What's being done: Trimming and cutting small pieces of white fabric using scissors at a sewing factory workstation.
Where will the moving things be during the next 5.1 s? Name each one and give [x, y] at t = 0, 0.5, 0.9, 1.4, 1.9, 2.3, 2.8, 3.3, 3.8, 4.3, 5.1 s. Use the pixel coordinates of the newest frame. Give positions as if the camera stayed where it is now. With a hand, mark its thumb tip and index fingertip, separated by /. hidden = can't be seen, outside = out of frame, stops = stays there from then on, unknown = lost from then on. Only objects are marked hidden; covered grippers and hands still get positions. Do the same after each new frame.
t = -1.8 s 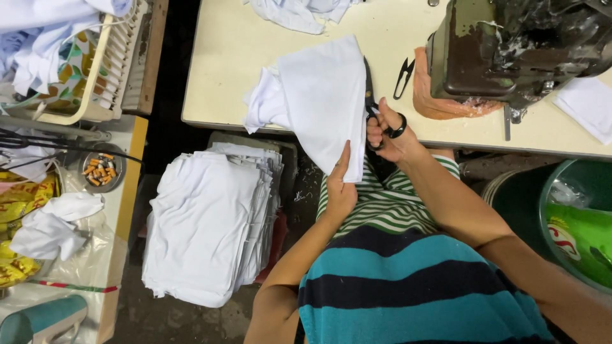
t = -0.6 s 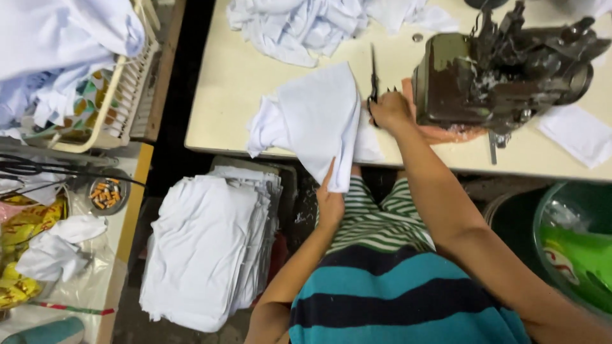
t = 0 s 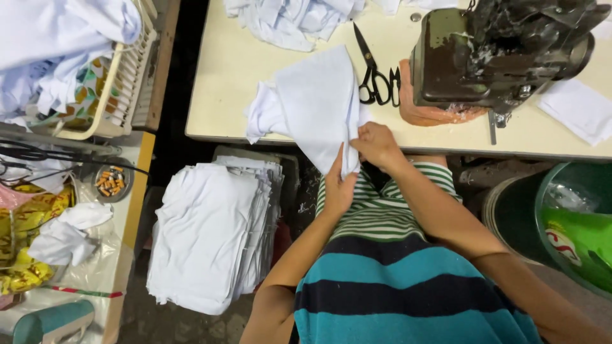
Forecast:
white fabric piece: [321, 105] [327, 103] [325, 103] [304, 36] [344, 148] [345, 128] [357, 134] [333, 129] [303, 88] [316, 110] [317, 102]
left hand: [354, 166]/[342, 143] [328, 137]/[329, 131] [326, 134]/[306, 113] [238, 61]/[240, 54] [308, 177]/[306, 175] [307, 116]/[302, 119] [360, 107]/[359, 96] [309, 120]/[300, 111] [257, 109]/[263, 92] [288, 144]/[295, 136] [348, 95]/[337, 76]
right hand: [352, 142]/[357, 135] [375, 144]/[379, 117] [342, 98]/[325, 93] [343, 16]/[342, 1] [391, 155]/[388, 146] [366, 103]/[377, 94] [366, 102]/[379, 95] [364, 151]/[371, 136] [351, 66]/[338, 61] [349, 132]/[348, 118] [368, 95]/[379, 79]

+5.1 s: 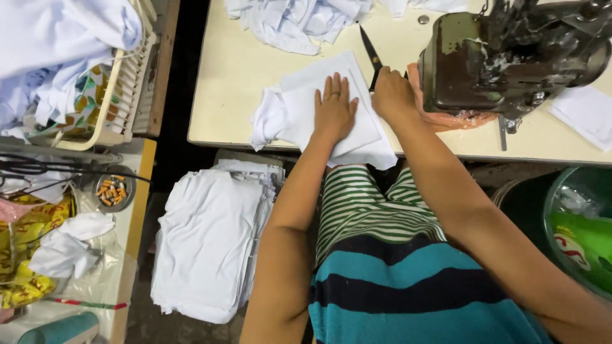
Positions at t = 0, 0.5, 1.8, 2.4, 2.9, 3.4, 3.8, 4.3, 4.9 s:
large black tailor scissors: [376, 63] [388, 77] [390, 166] [392, 169] [394, 168] [390, 159] [385, 153] [379, 144] [368, 116]
white fabric piece: [323, 105] [336, 117] [326, 114] [323, 111] stops
left hand: [355, 98]/[343, 78] [345, 84]/[331, 67] [364, 135]/[364, 136] [360, 136]/[356, 107] [359, 136]/[356, 110] [362, 140]/[355, 113] [358, 140]/[351, 111] stops
right hand: [375, 97]/[386, 81] [385, 112]/[393, 106] [409, 160]/[381, 189] [423, 161]/[384, 191] [414, 161]/[390, 188] [414, 152]/[382, 181] [400, 151]/[385, 175] [389, 136]/[379, 160] [389, 109]/[373, 138]

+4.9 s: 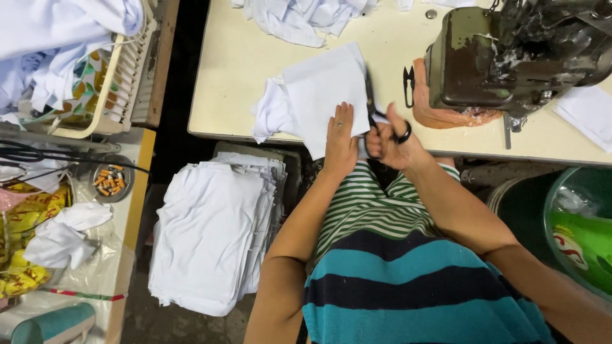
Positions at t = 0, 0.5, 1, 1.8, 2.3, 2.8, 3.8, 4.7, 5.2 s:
large black tailor scissors: [371, 107] [371, 83] [383, 61] [388, 58] [388, 58] [388, 58] [388, 58] [386, 58] [423, 166]
white fabric piece: [325, 99] [323, 100] [323, 99] [331, 80] [341, 89] [339, 117] [353, 117] [314, 105] [306, 84]
left hand: [354, 133]/[351, 105] [346, 131]/[347, 102] [344, 124]/[344, 100] [326, 92]/[328, 90] [290, 74]/[297, 75] [306, 137]/[309, 137] [354, 115]/[350, 100] [307, 88]/[290, 49] [302, 88]/[276, 53]
right hand: [392, 102]/[375, 130] [376, 84]/[378, 110] [378, 88]/[388, 85] [362, 115]/[375, 77] [379, 76]/[380, 67] [381, 128]/[378, 121] [374, 98]/[385, 94] [380, 67]/[415, 55] [457, 187]/[408, 186]

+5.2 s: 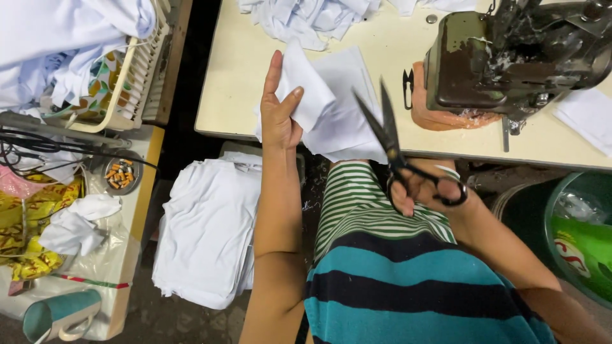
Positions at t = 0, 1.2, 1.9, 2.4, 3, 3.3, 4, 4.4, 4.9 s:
large black tailor scissors: [395, 156] [401, 164] [399, 168] [410, 162] [425, 155] [442, 157] [409, 131] [390, 83] [390, 78]
white fabric piece: [306, 86] [312, 94] [322, 92] [351, 88] [375, 94] [392, 114] [380, 144] [360, 160] [449, 178]
left hand: [302, 89]/[278, 55] [321, 108]/[277, 57] [339, 118]/[294, 60] [365, 120]/[314, 57] [388, 136]/[338, 66] [401, 160]/[362, 88] [382, 178]/[349, 114] [367, 190]/[332, 125] [454, 213]/[447, 138]
right hand: [449, 186]/[402, 186] [459, 180]/[401, 202] [424, 198]/[417, 210] [439, 197]/[411, 203] [439, 188]/[420, 195] [478, 178]/[408, 172] [420, 148]/[414, 174] [383, 106]/[398, 101] [444, 191]/[439, 167]

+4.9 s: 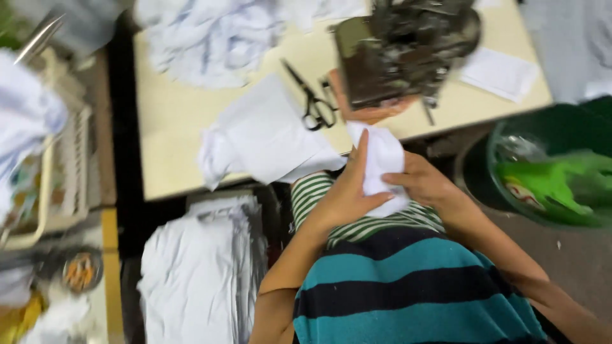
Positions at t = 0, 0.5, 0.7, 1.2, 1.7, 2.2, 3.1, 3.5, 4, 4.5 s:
white fabric piece: [382, 164] [523, 63] [504, 78] [492, 79] stops
white fabric piece: [268, 134] [268, 134] [268, 134] [266, 126] [274, 154] [289, 147] [293, 142] [294, 139] [294, 138] [302, 135]
left hand: [390, 198]/[362, 132] [394, 196]/[378, 142] [338, 156]/[322, 132] [289, 145]/[289, 130] [236, 139]/[244, 136] [264, 172]/[270, 164] [276, 156]/[262, 161] [262, 147]/[259, 142] [260, 134]/[251, 134] [300, 133]/[294, 119]
right hand: [384, 177]/[375, 156] [517, 75]/[533, 52] [503, 81]/[529, 70] [386, 137]/[392, 112] [312, 138]/[310, 129] [329, 160]/[325, 153] [318, 155]/[316, 139] [323, 135]/[323, 115] [322, 128]/[329, 109] [319, 127]/[329, 107]

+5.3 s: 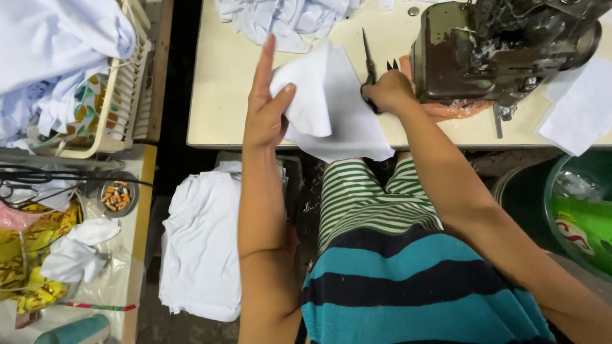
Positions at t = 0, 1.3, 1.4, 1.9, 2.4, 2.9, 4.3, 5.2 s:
large black tailor scissors: [370, 72] [403, 168] [398, 168] [409, 168] [418, 161] [424, 155] [451, 174] [472, 164]
white fabric piece: [306, 94] [328, 96] [324, 92] [353, 93] [367, 100] [370, 94] [406, 100] [431, 119]
left hand: [294, 86]/[271, 45] [347, 138]/[280, 77] [345, 138]/[277, 78] [363, 140]/[301, 74] [382, 150]/[313, 82] [391, 148]/[322, 86] [387, 127]/[358, 75] [407, 145]/[384, 90]
right hand: [366, 90]/[376, 96] [478, 204]/[421, 215] [462, 208]/[424, 217] [455, 222]/[406, 211] [450, 210]/[412, 205] [454, 204]/[427, 220] [478, 217]/[445, 217] [421, 189]/[400, 190]

